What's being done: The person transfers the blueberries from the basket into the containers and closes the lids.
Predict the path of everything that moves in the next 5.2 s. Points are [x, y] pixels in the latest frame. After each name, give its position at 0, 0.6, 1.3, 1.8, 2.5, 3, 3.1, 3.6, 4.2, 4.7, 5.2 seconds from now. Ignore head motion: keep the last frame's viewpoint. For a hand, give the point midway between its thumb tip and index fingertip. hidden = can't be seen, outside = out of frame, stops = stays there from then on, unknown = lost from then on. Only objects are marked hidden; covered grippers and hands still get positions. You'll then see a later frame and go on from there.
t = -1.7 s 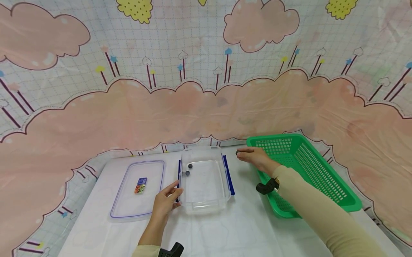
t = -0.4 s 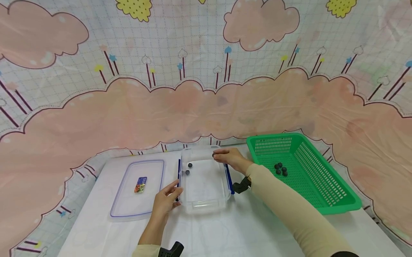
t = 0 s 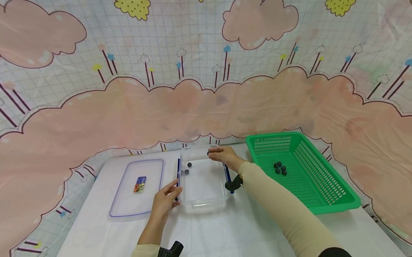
dark blueberry: [208, 153] [203, 152] [199, 161] [200, 166] [194, 163] stops
right hand: [204, 152] [199, 152] [195, 162] [196, 166] [196, 163] [227, 132] [241, 129] [281, 148] [278, 164] [278, 167] [279, 167]

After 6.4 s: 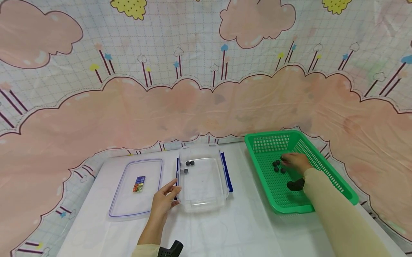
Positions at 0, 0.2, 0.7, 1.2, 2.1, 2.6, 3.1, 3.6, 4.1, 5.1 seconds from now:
dark blueberry: [282, 158] [281, 156] [278, 155] [276, 155] [266, 153] [261, 154] [254, 150] [243, 151] [232, 153] [212, 159]
right hand: [277, 155] [276, 154] [275, 152] [271, 153] [263, 152] [257, 152] [250, 148] [239, 149] [228, 153] [209, 158]

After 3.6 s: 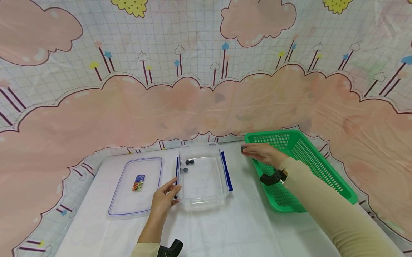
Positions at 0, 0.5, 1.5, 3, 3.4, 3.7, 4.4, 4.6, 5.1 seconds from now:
dark blueberry: [243, 151] [232, 152] [212, 158] [198, 161] [196, 163] [196, 166] [189, 165] stops
right hand: [239, 148] [228, 152] [209, 157] [194, 161] [193, 163] [192, 165] [191, 161] [193, 148] [260, 123]

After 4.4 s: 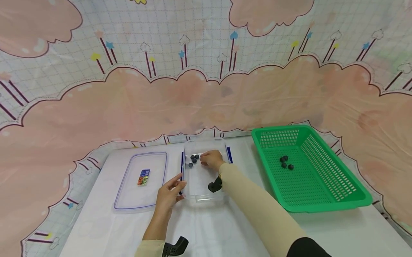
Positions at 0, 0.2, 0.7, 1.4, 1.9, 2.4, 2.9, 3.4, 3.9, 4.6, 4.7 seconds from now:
dark blueberry: [285, 158] [285, 158] [285, 158] [285, 158] [285, 158] [287, 159] [287, 159] [290, 157] [292, 153] [289, 150] [289, 150]
right hand: [196, 157] [198, 144] [268, 118] [286, 153] [282, 157] [281, 159] [281, 159] [285, 156] [288, 151] [285, 149] [285, 149]

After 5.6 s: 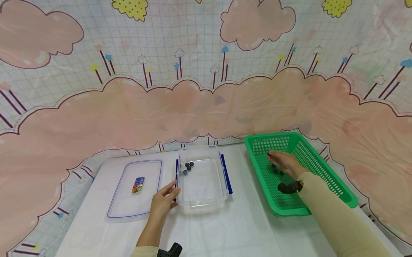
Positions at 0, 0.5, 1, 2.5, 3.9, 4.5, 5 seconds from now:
dark blueberry: [269, 153] [262, 153] [257, 154] [240, 153] [210, 159] [204, 155] [196, 161]
right hand: [266, 152] [258, 151] [253, 154] [236, 152] [207, 157] [200, 154] [193, 159]

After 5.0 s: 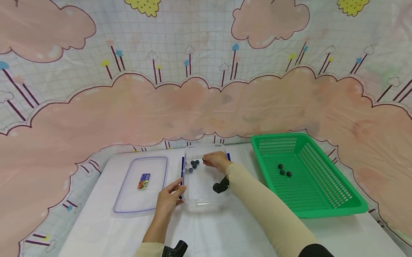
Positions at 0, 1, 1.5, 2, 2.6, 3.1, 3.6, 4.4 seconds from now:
dark blueberry: [289, 174] [289, 174] [289, 174] [289, 174] [289, 175] [290, 174] [293, 168] [275, 158]
right hand: [199, 157] [200, 160] [252, 127] unknown

